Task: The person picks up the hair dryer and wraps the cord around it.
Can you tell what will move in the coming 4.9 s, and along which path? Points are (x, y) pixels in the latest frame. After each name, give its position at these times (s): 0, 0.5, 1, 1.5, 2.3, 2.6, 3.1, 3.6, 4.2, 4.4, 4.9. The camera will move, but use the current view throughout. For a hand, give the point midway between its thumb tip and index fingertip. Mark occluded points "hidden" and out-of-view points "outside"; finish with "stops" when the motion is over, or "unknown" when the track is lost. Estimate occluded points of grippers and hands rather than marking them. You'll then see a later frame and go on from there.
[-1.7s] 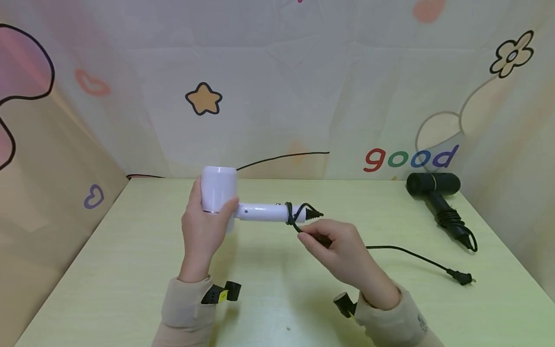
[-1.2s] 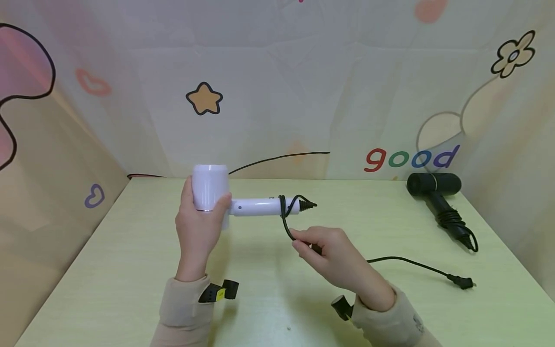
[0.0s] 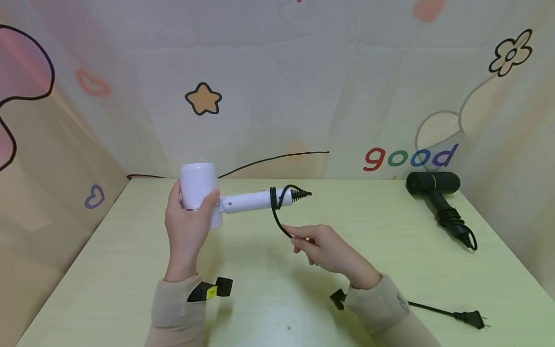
white hair dryer with black cord: (220, 203) (218, 202) (217, 202) (225, 207) (238, 222) (245, 229) (246, 232) (248, 230) (248, 227) (248, 225) (248, 219)
left hand: (208, 183) (207, 184) (205, 185) (215, 187) (235, 194) (242, 199) (244, 201) (245, 200) (244, 197) (244, 196) (239, 192)
right hand: (289, 231) (294, 237) (303, 237) (308, 231) (317, 211) (318, 208) (320, 206) (320, 208) (315, 216) (313, 220) (307, 227)

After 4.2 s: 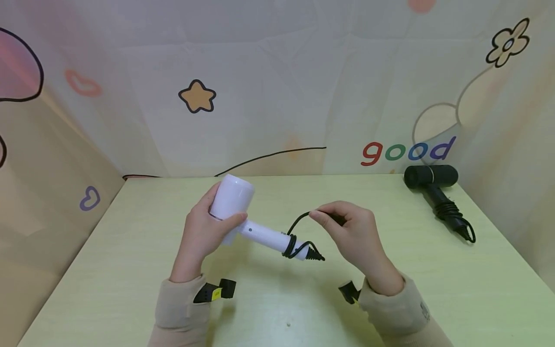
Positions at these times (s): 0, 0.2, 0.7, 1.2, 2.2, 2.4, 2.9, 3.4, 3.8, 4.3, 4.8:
white hair dryer with black cord: (245, 226) (245, 224) (244, 218) (239, 211) (226, 205) (224, 205) (228, 204) (233, 206) (239, 213) (241, 219) (243, 225)
left hand: (241, 196) (240, 194) (236, 190) (227, 187) (214, 183) (213, 182) (215, 184) (221, 186) (229, 188) (234, 191) (239, 195)
right hand: (313, 213) (311, 217) (304, 225) (297, 232) (286, 239) (285, 238) (287, 232) (295, 226) (306, 226) (310, 222) (320, 219)

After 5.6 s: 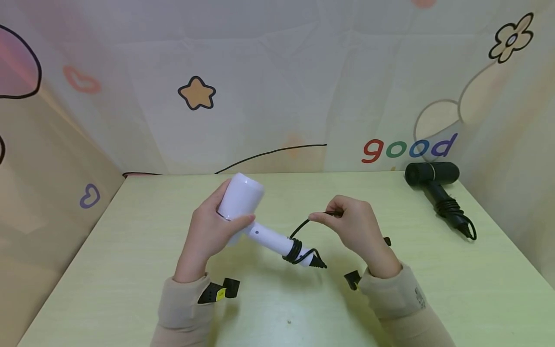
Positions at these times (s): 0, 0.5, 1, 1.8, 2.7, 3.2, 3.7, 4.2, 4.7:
white hair dryer with black cord: (251, 227) (249, 215) (243, 205) (227, 199) (222, 199) (222, 198) (226, 199) stops
left hand: (249, 196) (241, 187) (229, 183) (215, 183) (211, 184) (212, 183) (217, 184) (224, 185) (221, 186)
right hand: (320, 217) (313, 223) (307, 227) (295, 234) (287, 237) (289, 234) (292, 230) (295, 227) (298, 223)

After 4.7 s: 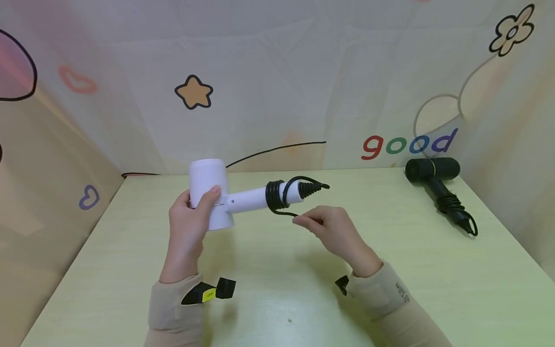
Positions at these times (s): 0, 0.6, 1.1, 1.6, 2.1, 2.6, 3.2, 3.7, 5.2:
white hair dryer with black cord: (228, 201) (242, 213) (245, 222) (249, 229) (250, 233) (250, 234) (249, 223) (248, 213) (229, 199)
left hand: (220, 186) (234, 191) (242, 196) (246, 201) (249, 204) (248, 205) (244, 198) (239, 190) (217, 182)
right hand: (298, 221) (311, 217) (306, 218) (308, 218) (312, 219) (313, 218) (312, 220) (307, 229) (299, 227)

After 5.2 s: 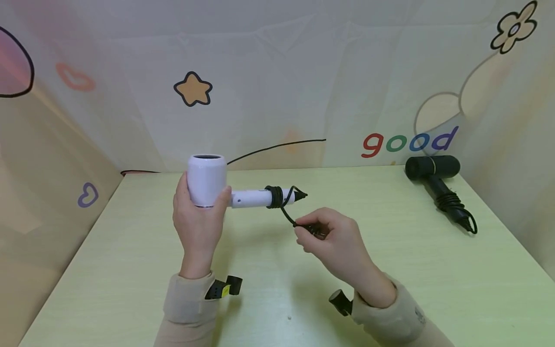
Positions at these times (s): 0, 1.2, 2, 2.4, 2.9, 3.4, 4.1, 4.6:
white hair dryer with black cord: (229, 198) (219, 195) (229, 199) (236, 203) (248, 214) (252, 228) (298, 220) (355, 197)
left hand: (216, 180) (208, 179) (219, 183) (228, 186) (243, 193) (252, 203) (297, 194) (349, 176)
right hand: (299, 225) (274, 232) (279, 229) (285, 218) (296, 207) (293, 220) (328, 220) (377, 206)

